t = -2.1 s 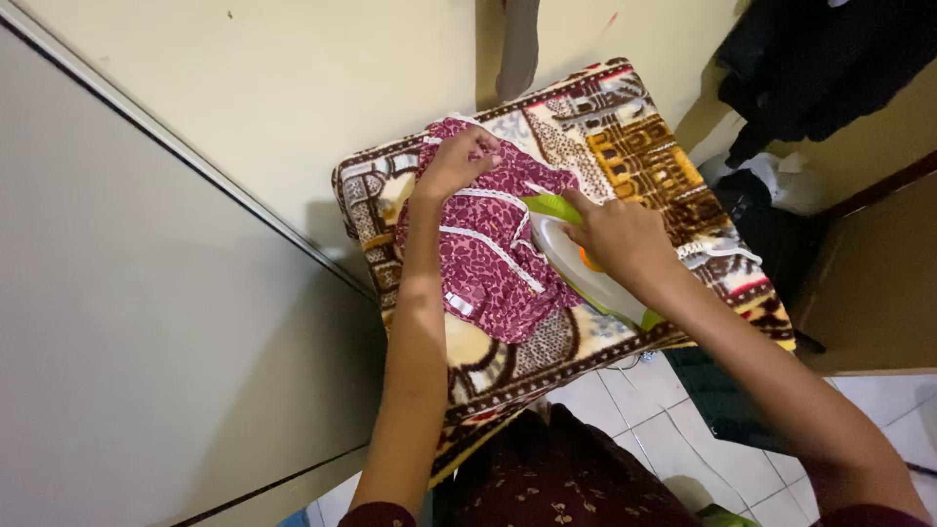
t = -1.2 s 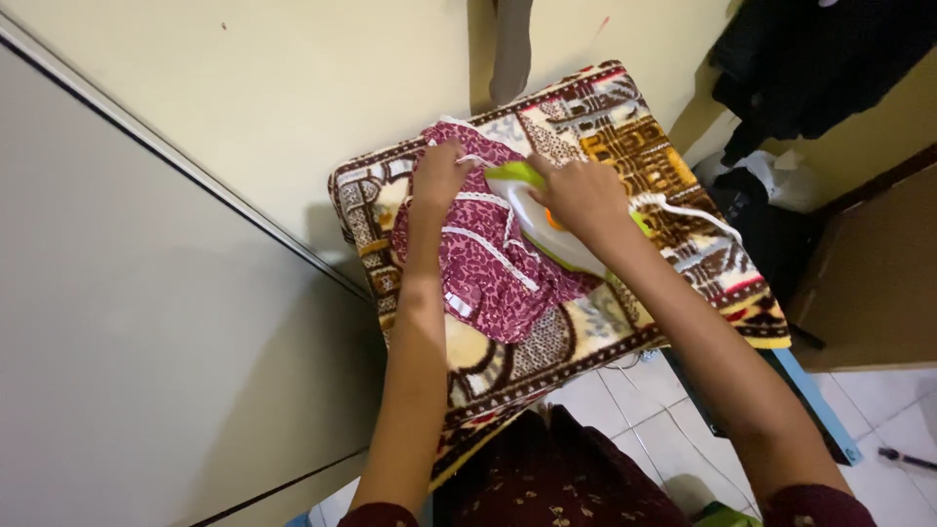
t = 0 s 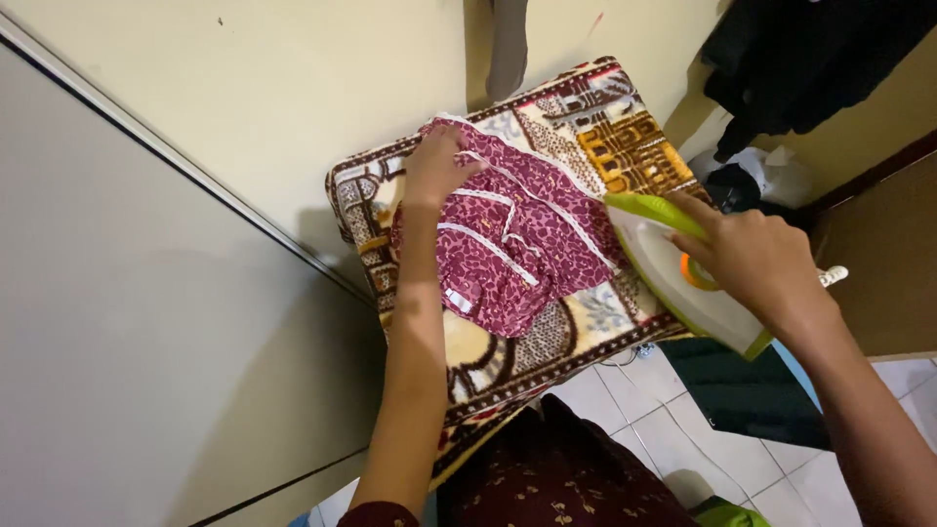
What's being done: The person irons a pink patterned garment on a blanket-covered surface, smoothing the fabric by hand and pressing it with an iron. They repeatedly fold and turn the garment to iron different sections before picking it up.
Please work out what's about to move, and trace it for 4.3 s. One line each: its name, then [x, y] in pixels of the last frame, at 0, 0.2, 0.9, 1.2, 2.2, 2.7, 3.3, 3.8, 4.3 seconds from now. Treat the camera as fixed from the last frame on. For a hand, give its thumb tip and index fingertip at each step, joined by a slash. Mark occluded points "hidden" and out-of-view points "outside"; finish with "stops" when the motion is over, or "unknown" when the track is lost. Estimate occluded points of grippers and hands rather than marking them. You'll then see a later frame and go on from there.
green and white iron: [691, 275] [674, 317] [640, 308] [627, 284] [597, 261] [639, 280] [713, 174] [642, 91] [660, 159]
pink patterned garment with white trim: [501, 231] [500, 237] [496, 235] [494, 225] [493, 220] [495, 220] [501, 211] [526, 218] [515, 248]
left hand: [487, 169]/[466, 161] [556, 206]/[561, 189] [592, 221]/[592, 216] [509, 170]/[500, 163] [476, 133]/[460, 98] [482, 127]/[484, 117] [559, 255]/[536, 238] [513, 316]/[512, 306] [455, 234]/[442, 225]
right hand: [673, 239]/[676, 191] [645, 282]/[639, 232] [606, 274]/[610, 232] [594, 253]/[598, 212] [568, 227]/[575, 190] [614, 247]/[615, 208] [665, 140]/[671, 102] [601, 116]/[564, 95] [569, 258]/[566, 259]

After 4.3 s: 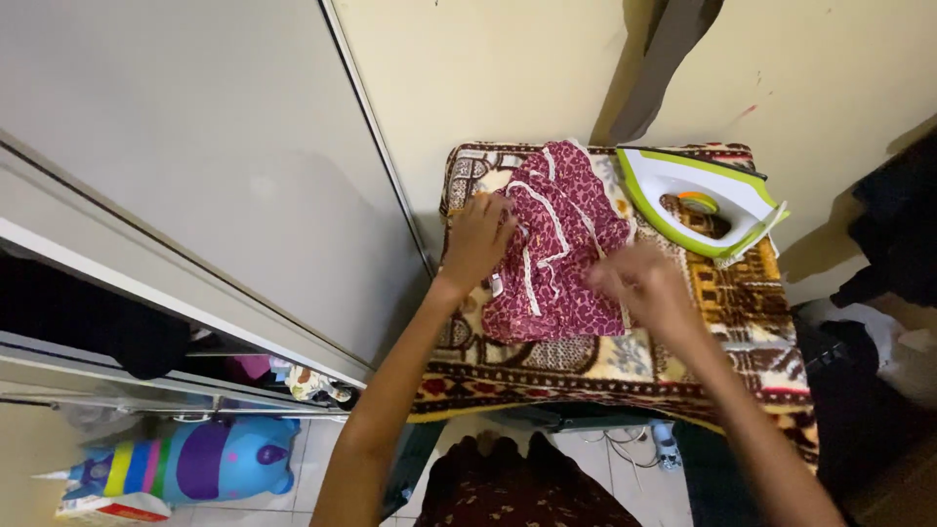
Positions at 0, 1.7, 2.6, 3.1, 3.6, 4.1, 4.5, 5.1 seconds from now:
green and white iron: [703, 201] [703, 201] [703, 201] [703, 201] [703, 201] [703, 201] [703, 201] [713, 168]
pink patterned garment with white trim: [558, 249] [566, 253] [566, 252] [588, 303] [580, 294] [583, 290] [592, 297] [591, 301]
left hand: [516, 218]/[509, 210] [521, 210]/[515, 195] [522, 328]/[520, 291] [533, 296]/[512, 307] [529, 235]/[527, 232] [568, 200]/[552, 185] [541, 175]/[542, 172] [529, 158]/[528, 155]
right hand: [599, 272]/[596, 272] outside [627, 318]/[650, 273] [662, 334]/[676, 316] [613, 254]/[622, 259] [618, 285]/[637, 274] [641, 292]/[650, 282] [677, 199]/[700, 183]

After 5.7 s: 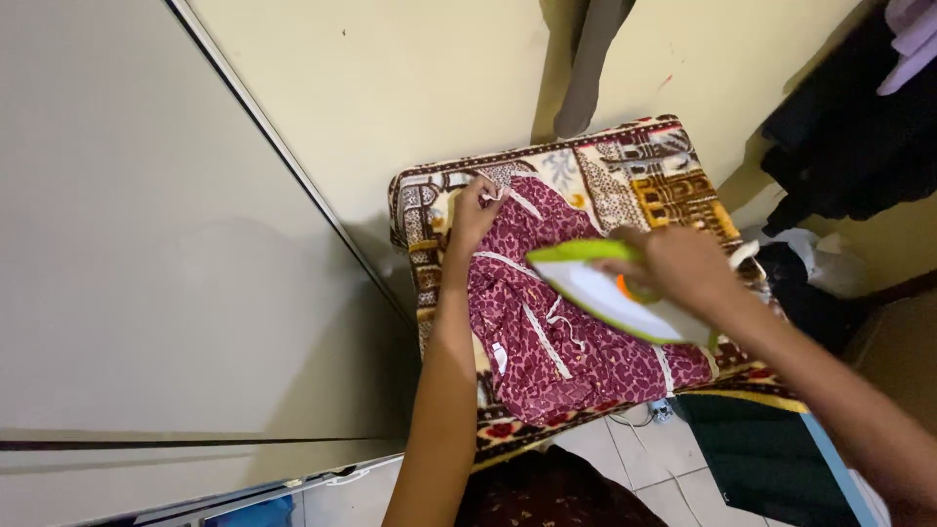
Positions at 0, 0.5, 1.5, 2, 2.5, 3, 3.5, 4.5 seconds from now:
green and white iron: [627, 293] [615, 301] [630, 312] [624, 296] [598, 273] [590, 269] [570, 247] [587, 263]
left hand: [510, 196]/[499, 196] [498, 187]/[502, 179] [549, 250]/[542, 247] [547, 222]/[551, 216] [490, 201]/[477, 201] [490, 199]/[484, 204] [481, 193]/[469, 177] [470, 197]/[469, 183]
right hand: [599, 267]/[614, 235] [583, 287]/[585, 250] [600, 298]/[601, 262] [595, 274]/[608, 248] [561, 243]/[580, 223] [552, 252]/[564, 222] [532, 233]/[547, 206] [545, 245]/[559, 215]

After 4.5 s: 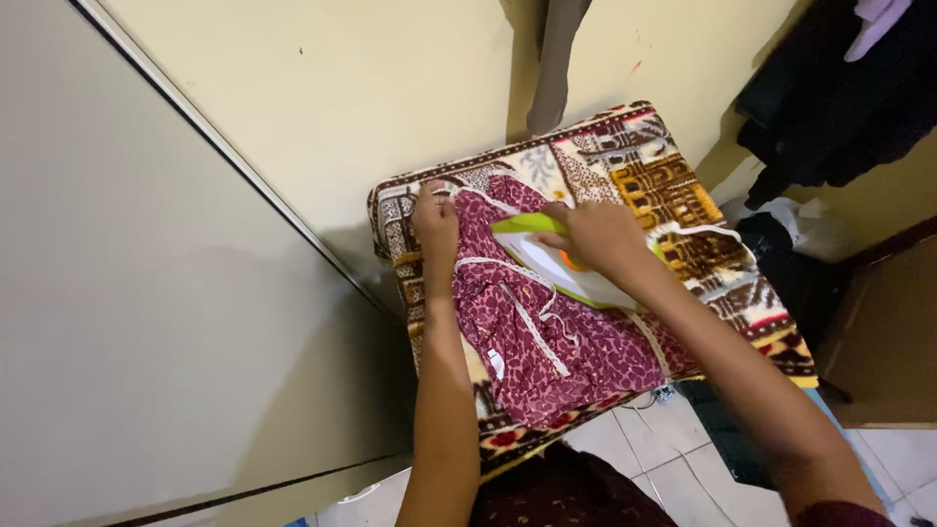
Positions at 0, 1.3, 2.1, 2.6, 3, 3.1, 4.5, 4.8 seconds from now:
green and white iron: [574, 261] [519, 234] [553, 227] hidden hidden hidden [739, 287] [728, 290]
pink patterned garment with white trim: [545, 310] [501, 326] [524, 296] [583, 300] [652, 305] [646, 311] [597, 269] [590, 267]
left hand: [451, 199]/[448, 184] [436, 211]/[430, 207] [468, 196]/[463, 182] unknown
right hand: [531, 244]/[543, 211] [481, 220]/[507, 202] [510, 212]/[517, 196] unknown

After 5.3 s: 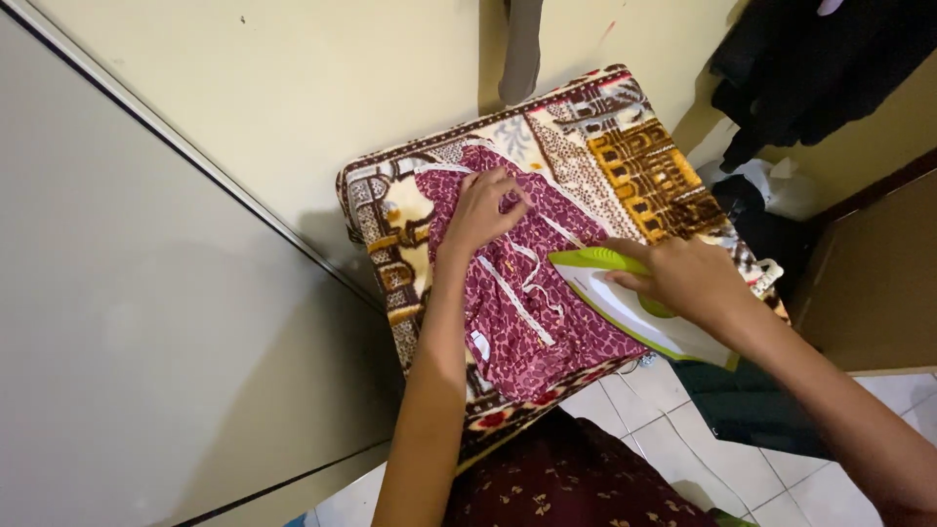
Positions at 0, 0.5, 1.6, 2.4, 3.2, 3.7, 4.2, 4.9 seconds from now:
green and white iron: [647, 305] [674, 314] [629, 285] [629, 274] [626, 97] [620, 123] [634, 133] [634, 133]
pink patterned garment with white trim: [530, 277] [526, 272] [522, 272] [521, 267] [549, 262] [546, 245] [548, 252] [535, 283]
left hand: [524, 208]/[528, 197] [518, 189]/[520, 186] [537, 202]/[539, 197] [522, 190]/[520, 184] [436, 168]/[428, 164] [467, 245]/[463, 220] [462, 248]/[448, 229] [408, 280]/[411, 270]
right hand: [608, 283]/[604, 239] [627, 293]/[620, 251] [592, 252]/[600, 219] [588, 236]/[604, 212] [591, 111]/[560, 96] [591, 165]/[569, 143] [544, 322]/[546, 315] [513, 391]/[514, 386]

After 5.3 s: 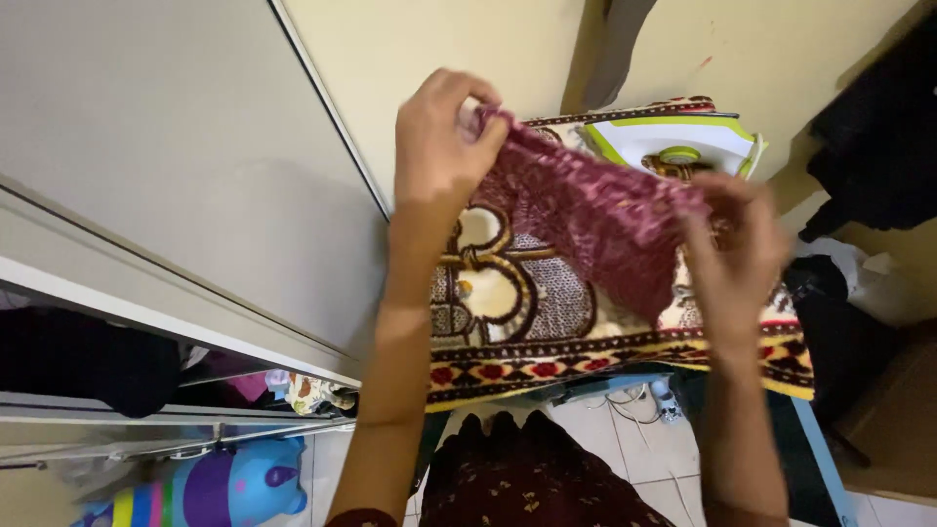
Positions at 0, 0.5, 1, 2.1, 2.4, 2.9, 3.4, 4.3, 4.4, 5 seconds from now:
green and white iron: [678, 152] [678, 152] [678, 152] [671, 157] [672, 157] [745, 167] [626, 285] [636, 277] [640, 277] [662, 262]
pink patterned garment with white trim: [593, 209] [617, 235] [585, 84] [529, 241] [526, 240] [520, 242] [516, 240] [514, 239] [514, 238] [520, 231]
left hand: [500, 119]/[496, 103] [539, 112]/[508, 141] [487, 85]/[486, 79] [469, 285]/[461, 272] [475, 278]/[468, 264] [568, 234]/[556, 237] [597, 241]/[597, 231] [623, 216]/[621, 214] [621, 203]/[611, 208] [581, 334]/[577, 292]
right hand: [682, 208]/[699, 193] [761, 108]/[751, 110] [716, 52]/[704, 52] [634, 196]/[645, 180] [644, 193]/[654, 175] [744, 154]/[772, 140] [612, 283]/[625, 246] [609, 258]/[644, 245] [612, 255]/[648, 245] [635, 240]/[672, 226]

